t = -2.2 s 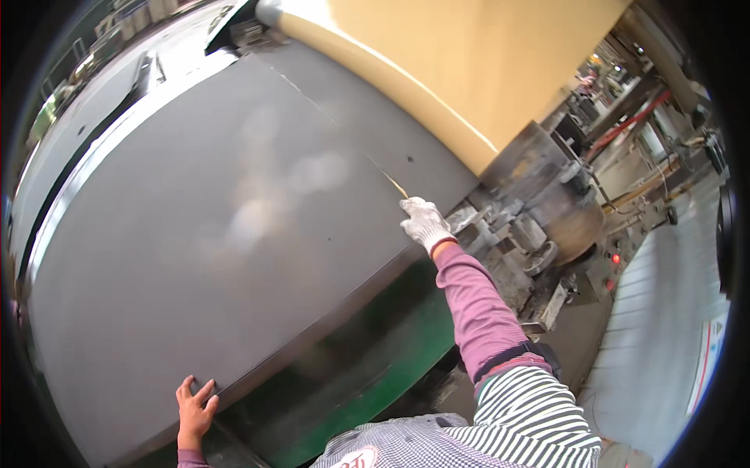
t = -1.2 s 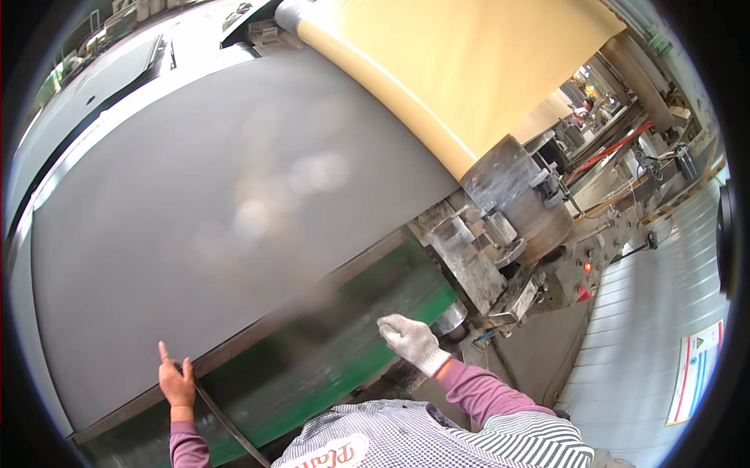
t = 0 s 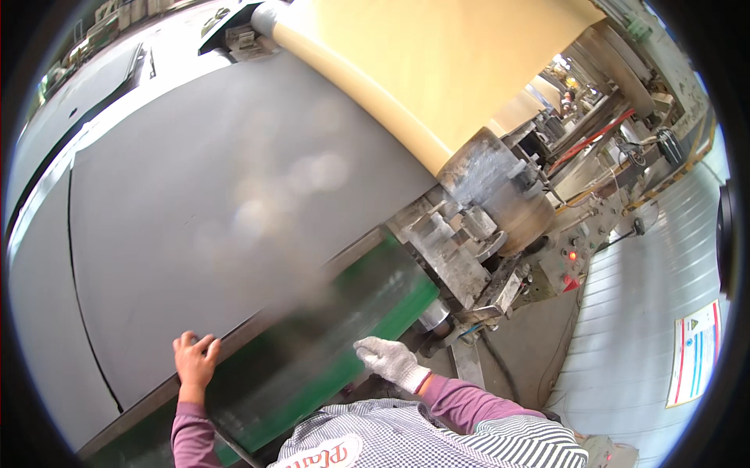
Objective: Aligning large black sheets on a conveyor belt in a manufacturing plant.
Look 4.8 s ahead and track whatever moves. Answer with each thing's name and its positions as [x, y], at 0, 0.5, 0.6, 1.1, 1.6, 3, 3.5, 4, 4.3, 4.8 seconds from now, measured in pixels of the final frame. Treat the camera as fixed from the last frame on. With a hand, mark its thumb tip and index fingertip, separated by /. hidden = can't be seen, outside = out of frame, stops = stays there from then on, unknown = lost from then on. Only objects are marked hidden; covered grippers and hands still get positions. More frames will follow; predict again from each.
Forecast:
large black sheet: [246, 205] [178, 221] [178, 221] [178, 221] [178, 221] hidden hidden hidden hidden hidden
large black sheet: [49, 316] [49, 316] [66, 329] [98, 282] [186, 213] [253, 203] [248, 205] [261, 195] [237, 209] [338, 142]
large black sheet: hidden hidden hidden hidden hidden hidden [114, 325] [114, 325] [114, 325] [62, 345]
left hand: [215, 344]/[210, 340] [154, 354]/[139, 348] [143, 374]/[124, 370] [122, 400]/[119, 405] [150, 388]/[148, 381] [203, 345]/[200, 337] [172, 358]/[166, 351] [168, 361]/[164, 355] [223, 357]/[215, 345] [153, 367]/[142, 364]
right hand: [359, 353]/[357, 347] [288, 311]/[276, 298] [243, 322]/[231, 304] [257, 287]/[249, 270] [335, 225]/[327, 217] [508, 321]/[513, 316] [511, 313]/[517, 309] [514, 313]/[519, 307] [524, 308]/[530, 304] [245, 321]/[236, 303]

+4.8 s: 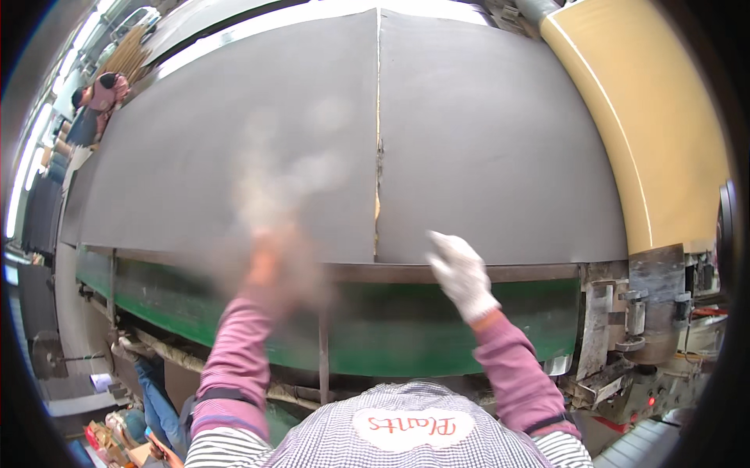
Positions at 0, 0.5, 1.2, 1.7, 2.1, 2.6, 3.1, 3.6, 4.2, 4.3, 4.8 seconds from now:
large black sheet: [240, 146] [365, 125] [594, 161] [572, 162] [453, 141] [464, 139] [471, 137] [556, 173] [521, 135] stops
large black sheet: hidden hidden hidden hidden [109, 146] [109, 146] [109, 146] [109, 146] [235, 141] [265, 132] [421, 110]
left hand: [299, 229]/[288, 219] [234, 243]/[229, 243] [317, 259]/[321, 248] [437, 273]/[435, 253] [299, 237]/[276, 208] [401, 255]/[390, 216] [294, 242]/[292, 240] [407, 262]/[399, 252] [265, 230]/[252, 223] [242, 235]/[228, 233] [293, 252]/[291, 243]
right hand: [442, 258]/[444, 237] [481, 237]/[484, 223] [566, 246]/[578, 236] [568, 252]/[571, 239] [510, 374]/[510, 371] [467, 445]/[470, 444] [484, 431]/[488, 431] [497, 431]/[497, 432] [441, 263]/[442, 243] [420, 247]/[425, 225] [512, 250]/[516, 230]

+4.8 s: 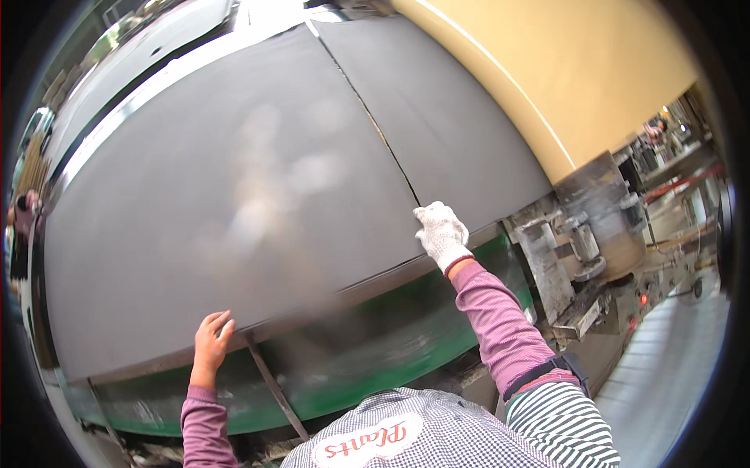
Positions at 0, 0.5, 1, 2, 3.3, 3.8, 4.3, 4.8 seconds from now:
large black sheet: [223, 193] [410, 133] [382, 151] [170, 251] [310, 150] stops
large black sheet with hole: hidden hidden hidden [49, 333] [132, 254] [118, 291] [193, 197] [346, 132]
left hand: [226, 324]/[221, 316] [223, 329]/[219, 323] [335, 291]/[323, 273] [339, 288]/[302, 259] [204, 318]/[180, 308] [187, 309]/[175, 315] [213, 336]/[202, 333] [252, 322]/[247, 311]
right hand: [421, 236]/[418, 215] [493, 204]/[491, 191] [461, 306]/[464, 289] [440, 345]/[437, 344] [403, 281]/[399, 269] [358, 256]/[351, 225] [399, 219]/[406, 202] [478, 195]/[482, 185]

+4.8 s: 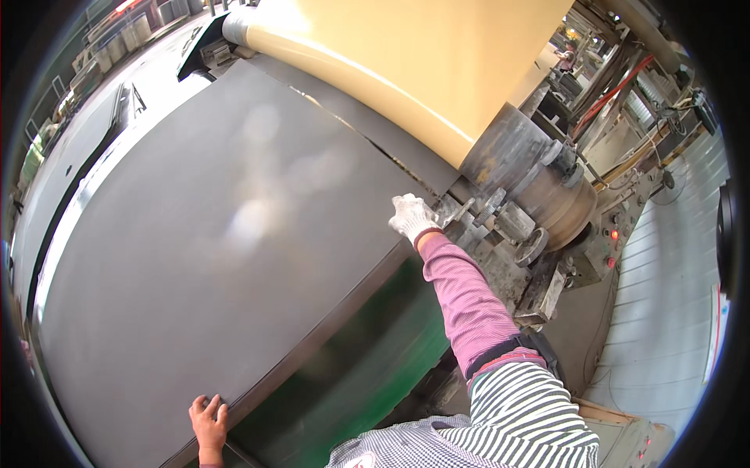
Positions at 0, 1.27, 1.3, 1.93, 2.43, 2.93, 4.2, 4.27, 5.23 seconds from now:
large black sheet with hole: [211, 234] [164, 283] [164, 282] [220, 254] [210, 240] [210, 240] hidden hidden hidden
large black sheet: hidden hidden hidden hidden hidden [120, 351] [195, 245] [187, 254] [111, 359]
left hand: [224, 409]/[217, 399] [258, 369]/[237, 354] [260, 369]/[243, 355] [233, 384]/[229, 380] [249, 358]/[230, 341] [166, 431]/[163, 437] [272, 375]/[260, 364] [280, 373]/[267, 356] [250, 352]/[243, 357]
right hand: [395, 219]/[398, 205] [439, 395]/[442, 388] [438, 397]/[440, 388] [447, 392]/[447, 385] [417, 357]/[411, 349] [252, 350]/[246, 326] [391, 258]/[384, 240] [381, 288]/[372, 270] [396, 370]/[392, 362]

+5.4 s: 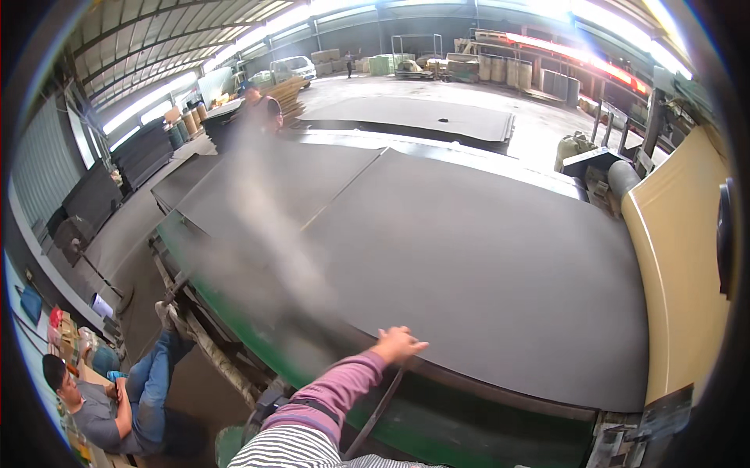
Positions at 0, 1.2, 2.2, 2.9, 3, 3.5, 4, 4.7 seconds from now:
large black sheet: [486, 269] [584, 306] [584, 306] [584, 306] hidden hidden hidden hidden
large black sheet: [275, 187] [400, 245] [420, 261] [586, 312] [579, 306] [527, 298] [507, 291] [535, 310]
left hand: [429, 348]/[417, 349] [367, 314]/[360, 297] [378, 332]/[368, 319] [428, 376]/[431, 368] [442, 381]/[445, 372] [377, 334]/[375, 332] [454, 377]/[442, 369] [419, 359]/[415, 354]
right hand: outside/[516, 467] [527, 464]/[530, 460] [566, 391]/[570, 376] [594, 404]/[601, 397] [594, 396]/[597, 389] outside outside outside

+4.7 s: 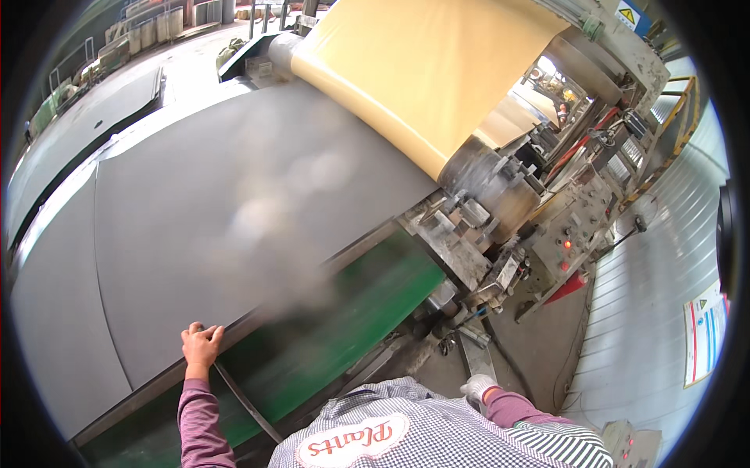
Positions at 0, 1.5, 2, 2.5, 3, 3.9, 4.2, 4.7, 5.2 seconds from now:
large black sheet: [252, 205] [298, 146] [298, 146] hidden hidden hidden hidden hidden hidden
large black sheet: [61, 310] [100, 312] [238, 181] [262, 184] [226, 218] [248, 208] [272, 190] [207, 200] [207, 200]
large black sheet: hidden hidden hidden hidden [57, 307] [57, 307] [57, 307] [57, 307] [106, 281]
left hand: [220, 331]/[215, 330] [154, 375]/[145, 383] [196, 370]/[187, 359] [270, 314]/[255, 300] [194, 367]/[182, 365] [188, 366]/[185, 364] [236, 334]/[228, 333] [245, 315]/[236, 313] [173, 382]/[149, 380]
right hand: [464, 390]/[470, 389] [342, 243]/[333, 227] [356, 225]/[363, 201] [347, 220]/[342, 213] [380, 218]/[337, 231] [374, 323]/[376, 331] [384, 328]/[384, 333] [370, 308]/[369, 311] [259, 297]/[256, 281]

